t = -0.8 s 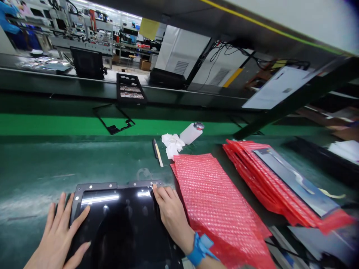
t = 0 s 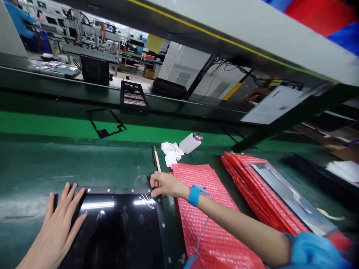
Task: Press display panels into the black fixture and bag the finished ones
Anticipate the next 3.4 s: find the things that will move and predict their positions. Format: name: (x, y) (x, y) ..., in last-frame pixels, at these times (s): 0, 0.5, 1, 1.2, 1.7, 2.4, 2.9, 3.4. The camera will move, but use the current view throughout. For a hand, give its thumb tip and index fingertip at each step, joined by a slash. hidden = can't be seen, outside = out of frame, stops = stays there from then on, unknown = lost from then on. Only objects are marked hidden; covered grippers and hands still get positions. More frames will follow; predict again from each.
right hand: (151, 197)/(154, 186) (156, 198)/(155, 187) (149, 196)/(155, 187) (155, 183)/(159, 188) outside/(164, 213) (161, 251)/(164, 217) (162, 247)/(163, 219) (161, 244)/(163, 216)

